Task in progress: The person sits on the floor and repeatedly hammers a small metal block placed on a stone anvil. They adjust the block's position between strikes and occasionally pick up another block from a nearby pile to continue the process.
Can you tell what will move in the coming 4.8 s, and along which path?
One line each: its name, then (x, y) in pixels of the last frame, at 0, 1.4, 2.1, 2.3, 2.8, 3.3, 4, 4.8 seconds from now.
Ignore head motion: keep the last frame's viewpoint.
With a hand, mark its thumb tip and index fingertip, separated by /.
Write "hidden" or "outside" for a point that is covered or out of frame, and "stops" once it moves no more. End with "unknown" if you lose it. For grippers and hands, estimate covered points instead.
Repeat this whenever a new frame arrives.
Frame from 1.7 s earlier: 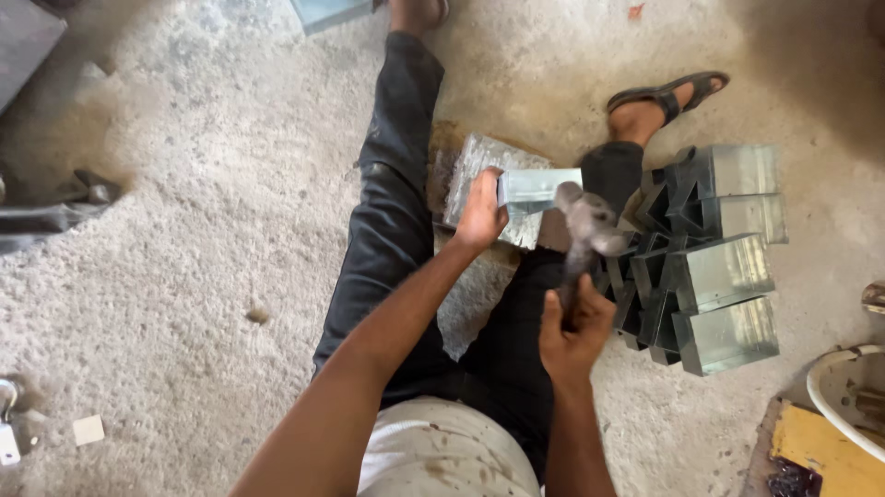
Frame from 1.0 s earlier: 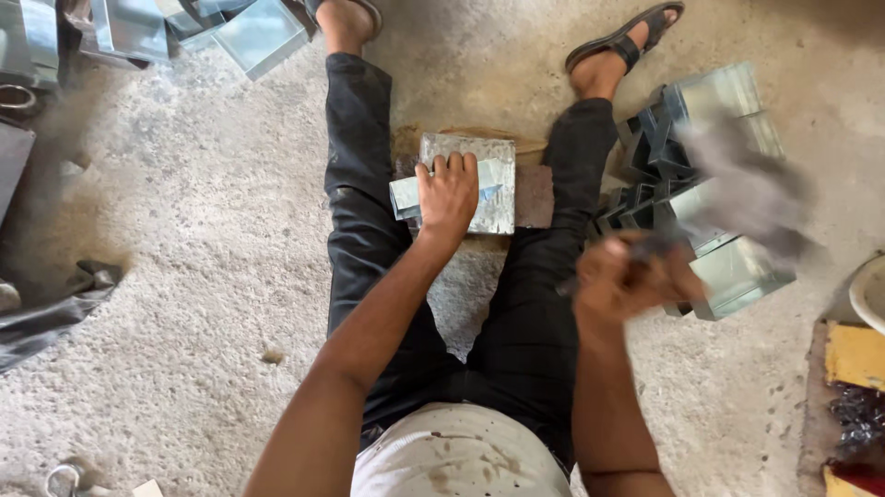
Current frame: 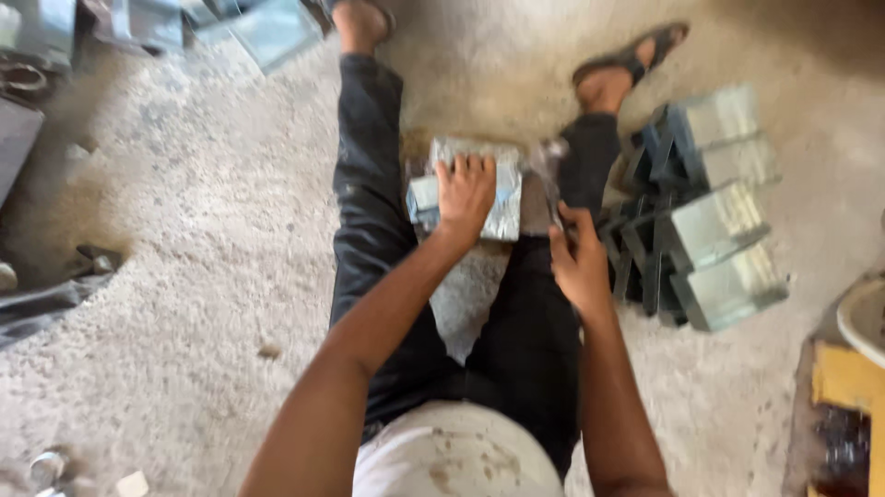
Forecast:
ball-peen hammer: (552, 193) (538, 166) (534, 175) (502, 185) (583, 202) (532, 238) (520, 254) (518, 214)
folded sheet-metal box: (456, 192) (525, 172) (517, 170) (527, 171) (488, 197) (456, 146) (498, 167) (501, 162)
left hand: (482, 172)/(483, 166) (490, 197)/(486, 166) (487, 195)/(481, 164) (483, 194)/(477, 163) (464, 183)/(462, 157) (453, 151)/(441, 102) (460, 186)/(457, 149) (463, 187)/(456, 154)
right hand: (553, 231)/(560, 212) (535, 237)/(553, 206) (528, 234)/(541, 210) (519, 241)/(528, 212) (570, 255)/(589, 224) (524, 272)/(535, 251) (515, 277)/(521, 261) (516, 242)/(519, 227)

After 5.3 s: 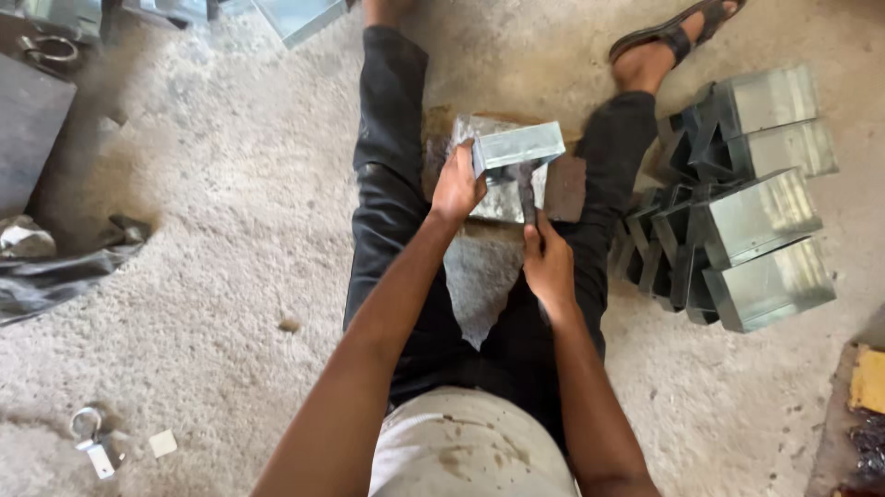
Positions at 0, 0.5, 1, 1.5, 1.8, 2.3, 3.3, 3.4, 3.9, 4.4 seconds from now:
ball-peen hammer: (527, 199) (518, 200) (515, 202) (549, 198) (516, 205) (540, 208) (560, 230) (526, 220) (512, 195) (521, 194)
folded sheet-metal box: (517, 149) (515, 147) (507, 134) (466, 137) (475, 139) (478, 147) (522, 146) (522, 148) (524, 135) (518, 138)
left hand: (478, 172)/(470, 136) (476, 171)/(467, 137) (472, 164)/(459, 129) (440, 140)/(425, 123) (449, 133)/(433, 116) (457, 138)/(435, 113) (481, 177)/(501, 138) (472, 183)/(502, 139) (471, 183)/(504, 136) (479, 182)/(501, 134)
right hand: (530, 222)/(541, 206) (523, 225)/(532, 209) (523, 228)/(534, 210) (551, 237)/(554, 217) (529, 239)/(535, 218) (542, 248)/(546, 233) (545, 267)/(550, 246) (519, 247)/(525, 229) (509, 232)/(517, 218) (519, 223)/(530, 207)

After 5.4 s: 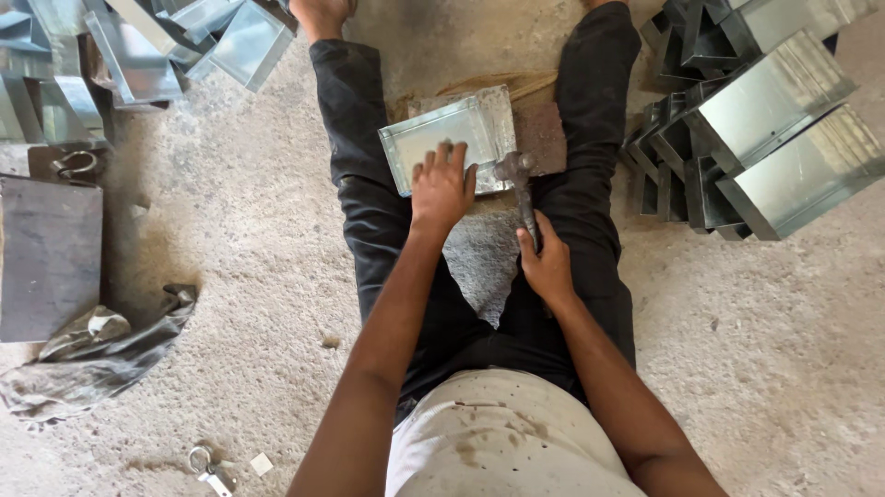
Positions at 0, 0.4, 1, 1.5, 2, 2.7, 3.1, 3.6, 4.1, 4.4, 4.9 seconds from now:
ball-peen hammer: (524, 197) (521, 199) (512, 202) (493, 199) (521, 193) (595, 93) (531, 138) (535, 146) (541, 168) (529, 213) (651, 190)
folded sheet-metal box: (436, 142) (436, 182) (434, 193) (434, 192) (436, 155) (443, 152) (443, 157) (441, 150) (447, 173) (424, 154) (450, 167)
left hand: (471, 166)/(461, 151) (436, 158)/(403, 118) (403, 181)/(392, 144) (406, 180)/(393, 143) (402, 170)/(391, 144) (410, 178)/(404, 154) (409, 177)/(401, 154) (411, 181)/(400, 155) (411, 177)/(401, 137) (462, 182)/(457, 159) (463, 141)/(449, 167)
right hand: (520, 230)/(530, 212) (518, 232)/(527, 212) (510, 233)/(517, 209) (505, 237)/(513, 210) (523, 232)/(530, 206) (599, 166)/(595, 134) (549, 197)/(554, 155) (545, 216)/(553, 176) (545, 231)/(551, 200) (525, 252)/(537, 231) (604, 256)/(647, 229)

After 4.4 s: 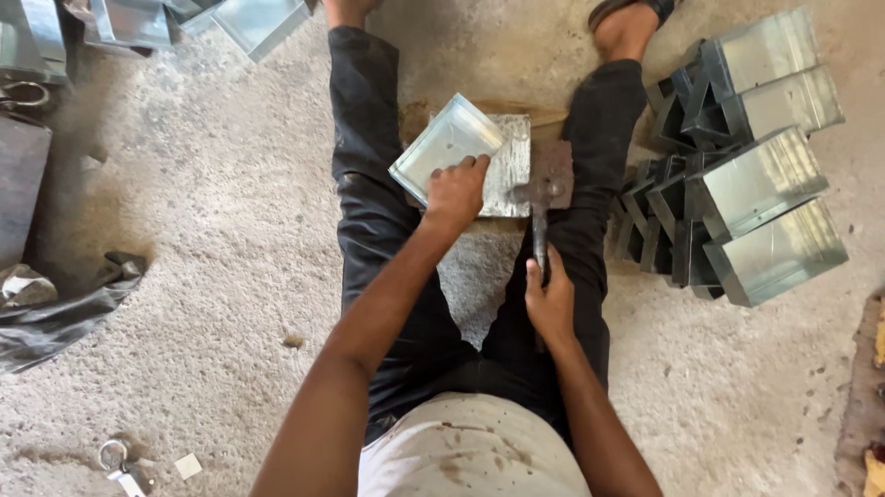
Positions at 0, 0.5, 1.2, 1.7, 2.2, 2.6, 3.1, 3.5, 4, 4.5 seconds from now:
ball-peen hammer: (539, 225) (691, 223) (559, 207) (561, 236) (494, 209) (544, 214) (541, 219) (556, 218) (562, 221) (628, 197)
folded sheet-metal box: (445, 149) (475, 167) (469, 178) (502, 140) (514, 161) (494, 133) (456, 173) (469, 200) (468, 199) (463, 181)
left hand: (478, 183)/(477, 160) (494, 143)/(473, 166) (495, 147)/(476, 174) (455, 144)/(465, 146) (455, 158)/(467, 169) (464, 142)/(456, 143) (485, 177)/(502, 158) (480, 168)/(507, 142) (474, 163)/(497, 142) (497, 165)/(497, 159)
right hand: (530, 262)/(544, 243) (634, 278)/(683, 259) (575, 246)/(590, 217) (558, 305)/(580, 272) (508, 274)/(515, 238) (543, 275)/(557, 244) (539, 258)/(556, 226) (548, 253)/(568, 218) (554, 240)/(567, 203) (603, 267)/(631, 227)

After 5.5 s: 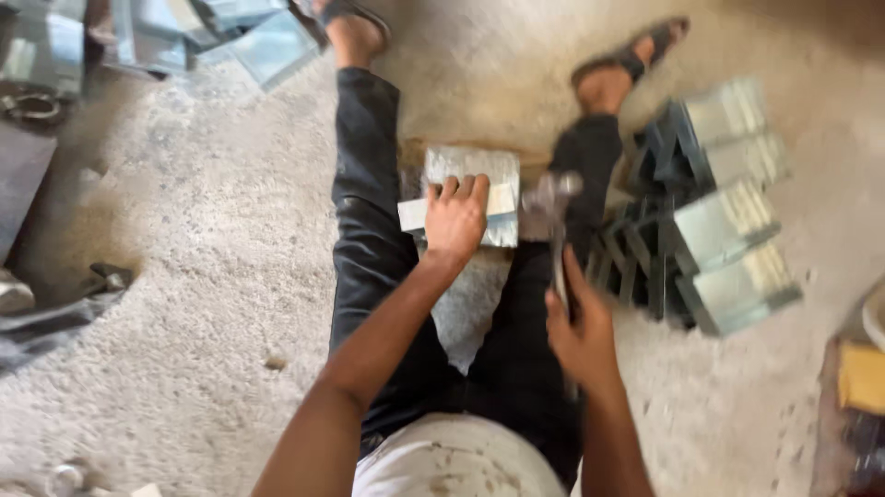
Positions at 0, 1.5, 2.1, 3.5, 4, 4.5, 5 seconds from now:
ball-peen hammer: (557, 232) (562, 217) (547, 228) (515, 219) (531, 169) (501, 168) (546, 156)
folded sheet-metal box: (456, 213) (449, 212) (465, 198) (505, 163) stops
left hand: (474, 202)/(479, 191) (436, 176)/(435, 140) (465, 159)/(465, 129) (455, 171)/(469, 166) (458, 170)/(472, 166) stops
right hand: (549, 295)/(567, 249) (555, 271)/(576, 236) (536, 264)/(551, 241) (528, 266)/(537, 237) (527, 237)/(540, 214) (522, 233)/(525, 206) (542, 229)/(555, 204)

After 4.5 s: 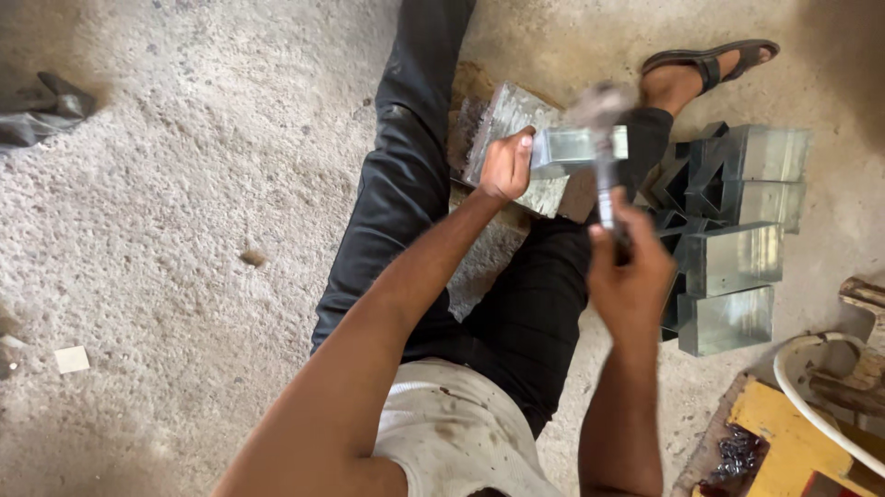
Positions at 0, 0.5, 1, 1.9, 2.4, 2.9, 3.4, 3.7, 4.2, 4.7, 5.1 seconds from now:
ball-peen hammer: (604, 159) (665, 167) (734, 222) (601, 206) (610, 232) (619, 228) (588, 187) (581, 205) (545, 239) (558, 221) (546, 244)
folded sheet-metal box: (578, 149) (577, 153) (495, 172) (514, 170) (527, 164) (569, 159) (567, 153) (503, 105) (537, 163) (544, 166) (544, 166)
left hand: (526, 138)/(535, 134) (526, 141)/(534, 136) (541, 156)/(525, 164) (551, 152)/(526, 169) (548, 142)/(527, 161) (519, 144)/(528, 141) (527, 129)/(522, 150) (513, 135)/(504, 129) (491, 151)/(485, 131) (491, 164)/(481, 141) (437, 146)/(457, 153)
right hand: (597, 232)/(612, 206) (625, 237)/(649, 217) (680, 283)/(714, 274) (592, 248)/(608, 229) (585, 281)/(604, 263) (590, 282)/(617, 269) (578, 253)/(600, 228) (558, 256)/(578, 239) (524, 268)/(547, 257) (531, 249)/(555, 241) (529, 257)/(554, 250)

